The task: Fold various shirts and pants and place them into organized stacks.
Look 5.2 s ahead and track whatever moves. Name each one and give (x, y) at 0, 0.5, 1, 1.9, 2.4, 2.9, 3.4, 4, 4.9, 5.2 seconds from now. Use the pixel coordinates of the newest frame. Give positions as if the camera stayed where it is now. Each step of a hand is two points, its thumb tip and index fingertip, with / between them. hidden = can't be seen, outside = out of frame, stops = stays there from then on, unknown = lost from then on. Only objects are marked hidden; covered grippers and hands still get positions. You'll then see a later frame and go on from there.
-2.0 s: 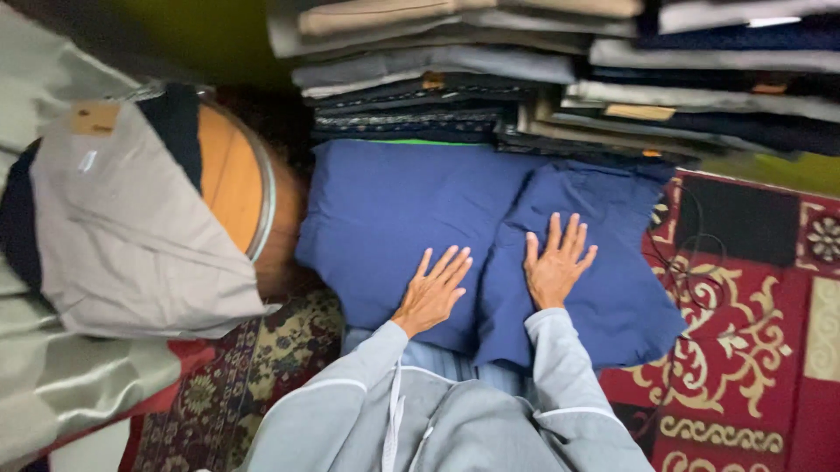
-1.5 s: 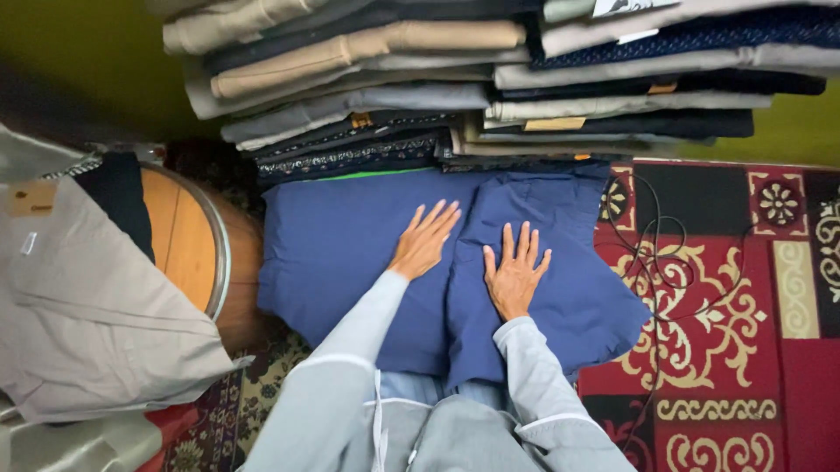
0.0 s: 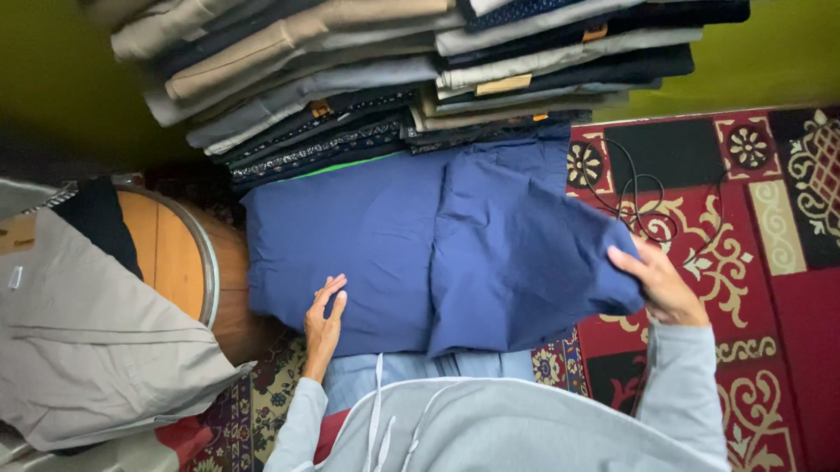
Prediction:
blue shorts: (433, 249) (416, 244) (412, 238) (416, 236) (416, 236) (413, 234) (417, 234) (420, 233) (416, 238) (431, 245)
left hand: (344, 296)/(348, 285) (262, 335)/(313, 307) (357, 302)/(296, 315) (332, 196)/(334, 196) (479, 282)/(493, 259) (485, 293)/(495, 262) (479, 282)/(508, 272) (486, 282)/(501, 259) (485, 277)/(501, 257) (482, 271)/(497, 253)
right hand: (612, 255)/(598, 245) (277, 260)/(277, 216) (416, 325)/(393, 307) (565, 219)/(567, 204) (506, 283)/(524, 267) (550, 299)/(558, 290) (568, 260)/(579, 259) (559, 246)/(542, 246) (578, 254)/(594, 252) (506, 262)/(507, 246)

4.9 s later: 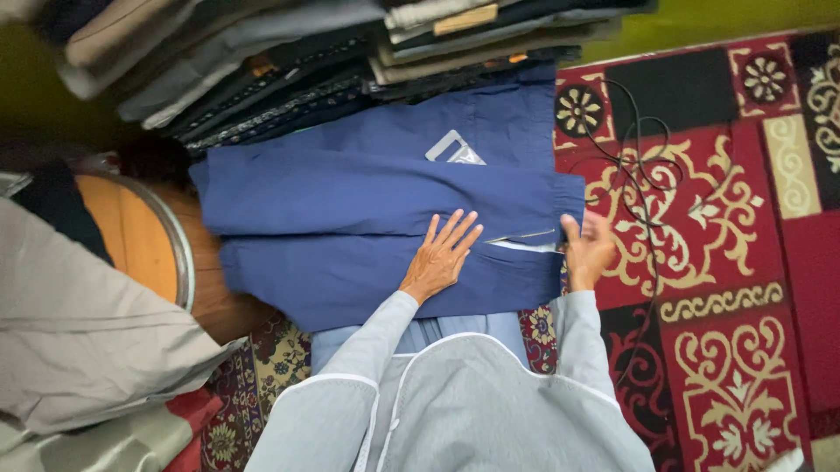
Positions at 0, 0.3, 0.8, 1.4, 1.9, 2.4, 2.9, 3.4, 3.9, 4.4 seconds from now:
left hand: (467, 248)/(483, 227) (464, 242)/(478, 222) (298, 265)/(298, 256) (300, 269)/(301, 248) (275, 255)/(281, 241) (210, 289)/(255, 262) (296, 224)/(297, 228) (242, 326)/(216, 343) (353, 224)/(337, 202) (364, 225)/(340, 196)
right hand: (565, 217)/(581, 214) (487, 231)/(487, 215) (493, 228)/(493, 206) (485, 217)/(484, 203) (399, 212)/(387, 184) (420, 316)/(392, 308) (418, 317)/(387, 307) (456, 260)/(447, 247) (470, 192)/(488, 162) (530, 221)/(523, 215)

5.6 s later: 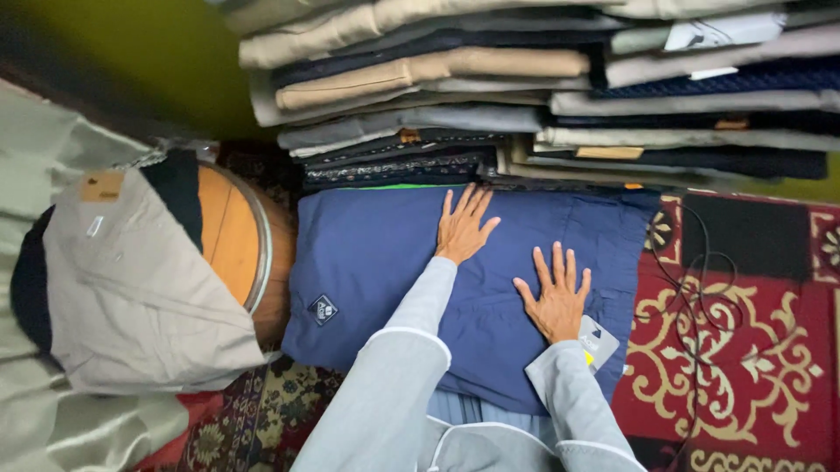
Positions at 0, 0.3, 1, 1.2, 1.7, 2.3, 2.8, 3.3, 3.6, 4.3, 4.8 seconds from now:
blue shorts: (472, 286) (472, 286) (468, 283) (469, 281) (466, 285) (512, 285) stops
left hand: (498, 221)/(491, 189) (400, 263)/(380, 234) (317, 313)/(324, 309) (310, 316)/(313, 316) (296, 320)/(283, 325) (469, 370)/(471, 336) (431, 255)/(418, 225) (427, 195)/(421, 178) (422, 193)/(416, 187) (446, 218)/(431, 185) (421, 335)/(412, 300)
right hand: (515, 282)/(535, 250) (516, 280)/(538, 248) (518, 276)/(541, 242) (520, 276)/(543, 242) (510, 268)/(531, 240) (476, 289)/(492, 268) (474, 303)/(476, 281) stops

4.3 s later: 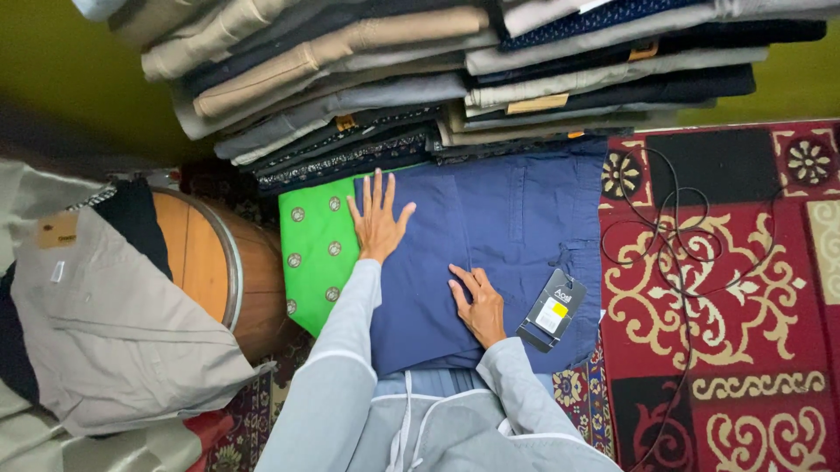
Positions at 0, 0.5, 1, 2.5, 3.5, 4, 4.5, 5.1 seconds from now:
blue shorts: (483, 260) (483, 260) (479, 252) (539, 254) (545, 252) stops
left hand: (414, 207)/(392, 177) (408, 328)/(392, 296) (390, 333)/(372, 337) (566, 308)/(558, 262) (562, 358)/(579, 311) (558, 357)/(577, 311) (563, 362)/(576, 320) (572, 354)/(599, 318)
right hand: (452, 283)/(449, 268) (454, 281)/(451, 267) (454, 269)/(463, 248) (575, 302)/(589, 295) (545, 208)/(555, 194) (700, 210)/(716, 203) (516, 239)/(515, 211) (635, 258)/(626, 249)

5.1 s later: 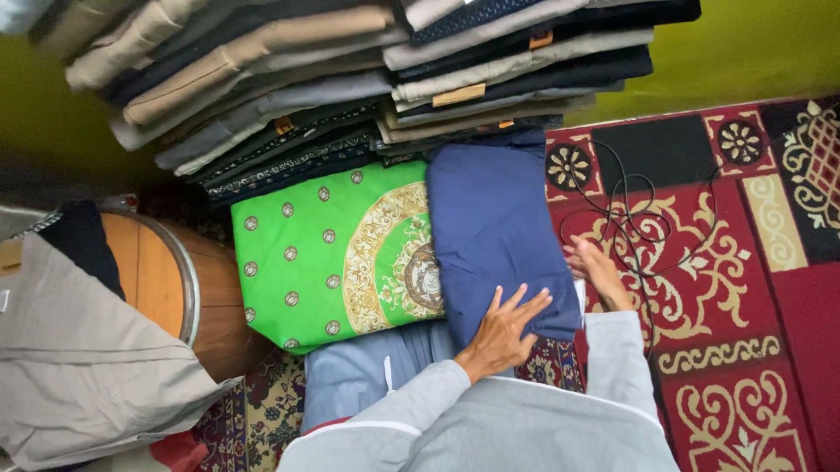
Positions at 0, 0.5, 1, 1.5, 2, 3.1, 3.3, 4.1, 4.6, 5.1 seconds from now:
blue shorts: (499, 243) (412, 230) (389, 261) (395, 259) (395, 259) (391, 259) (390, 260) (395, 253) (409, 253) (389, 250)
left hand: (531, 337)/(551, 299) (304, 268)/(318, 245) (314, 286)/(300, 273) (330, 267)/(316, 251) (364, 274)/(350, 259) (286, 292)/(292, 290) (285, 295)/(289, 287) (320, 299)/(301, 290) (340, 290)/(334, 280) (367, 278)/(344, 252)
right hand: (581, 241)/(574, 235) (544, 208)/(525, 211) (483, 246)/(492, 231) (478, 223)/(486, 203) (376, 220)/(382, 212) (378, 211)/(389, 206) (378, 210)/(389, 206) (298, 226)/(306, 219) (306, 226)/(316, 218) (380, 211)/(389, 203)

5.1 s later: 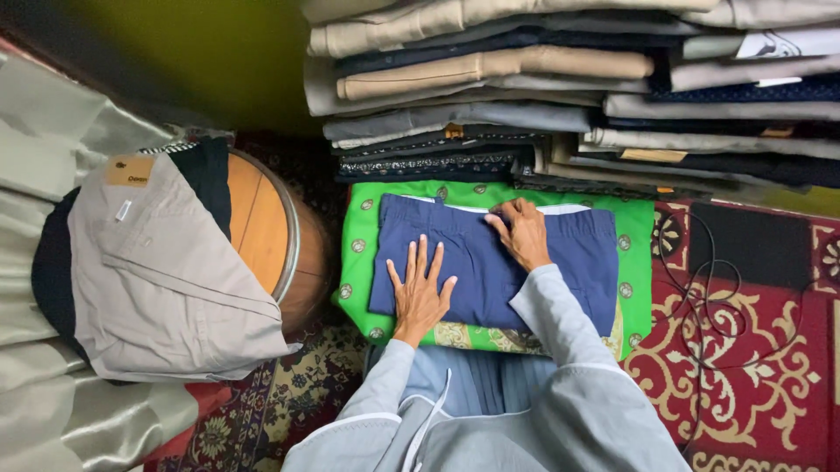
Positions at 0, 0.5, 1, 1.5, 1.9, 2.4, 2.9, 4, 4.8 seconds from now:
left hand: (453, 280)/(441, 247) (456, 283)/(438, 247) (468, 256)/(457, 218) (471, 258)/(455, 217) (469, 260)/(456, 220) (468, 258)/(457, 219) (468, 254)/(455, 217) (461, 251)/(456, 216) (505, 227)/(508, 201)
right hand: (486, 219)/(496, 214) (489, 215)/(494, 210) (488, 212)/(495, 206) (546, 223)/(558, 214) (546, 210)/(554, 210) (582, 225)/(600, 211) (586, 276)/(595, 295) (559, 270)/(576, 262) (496, 267)/(503, 250)

